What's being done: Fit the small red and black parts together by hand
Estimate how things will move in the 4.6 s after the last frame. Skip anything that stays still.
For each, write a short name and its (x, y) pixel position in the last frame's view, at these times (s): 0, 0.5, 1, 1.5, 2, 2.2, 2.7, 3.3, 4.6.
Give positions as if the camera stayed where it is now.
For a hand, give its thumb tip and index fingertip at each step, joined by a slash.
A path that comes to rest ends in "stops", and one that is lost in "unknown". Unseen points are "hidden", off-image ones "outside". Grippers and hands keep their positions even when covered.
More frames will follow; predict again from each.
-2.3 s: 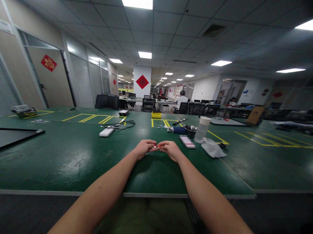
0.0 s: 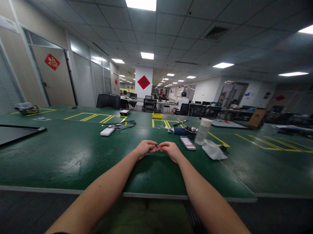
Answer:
left hand: (156, 148)/(157, 145) (156, 148)/(157, 144) (156, 148)/(158, 145) (156, 148)/(158, 145) (156, 148)/(158, 145) (156, 148)/(158, 145) (156, 148)/(158, 145) (157, 148)/(158, 144) (155, 141)/(157, 145)

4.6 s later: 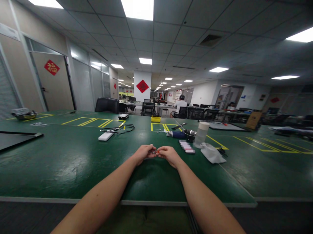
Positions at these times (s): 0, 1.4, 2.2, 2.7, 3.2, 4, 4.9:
right hand: (158, 152)/(158, 151) (169, 142)/(159, 150) stops

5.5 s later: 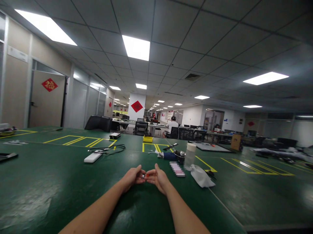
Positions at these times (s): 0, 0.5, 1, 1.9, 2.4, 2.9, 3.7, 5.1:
left hand: (142, 165)/(146, 174) (142, 166)/(146, 174) (142, 166)/(146, 174) (142, 166)/(146, 174) (140, 165)/(146, 173) (141, 166)/(146, 173) (142, 166)/(146, 174) (144, 176)/(147, 174)
right hand: (157, 164)/(148, 174) (157, 164)/(148, 174) (157, 164)/(149, 174) (158, 164)/(148, 174) (158, 164)/(148, 174) (149, 174)/(147, 174) (149, 173)/(147, 174) (150, 170)/(147, 175)

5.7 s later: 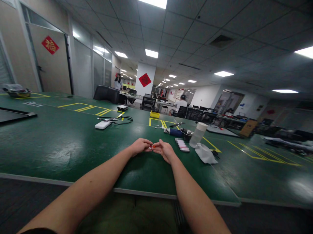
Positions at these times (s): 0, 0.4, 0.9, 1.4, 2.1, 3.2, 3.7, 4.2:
right hand: (160, 140)/(155, 145) (159, 141)/(154, 146) (158, 142)/(154, 146) (155, 149)/(153, 146) stops

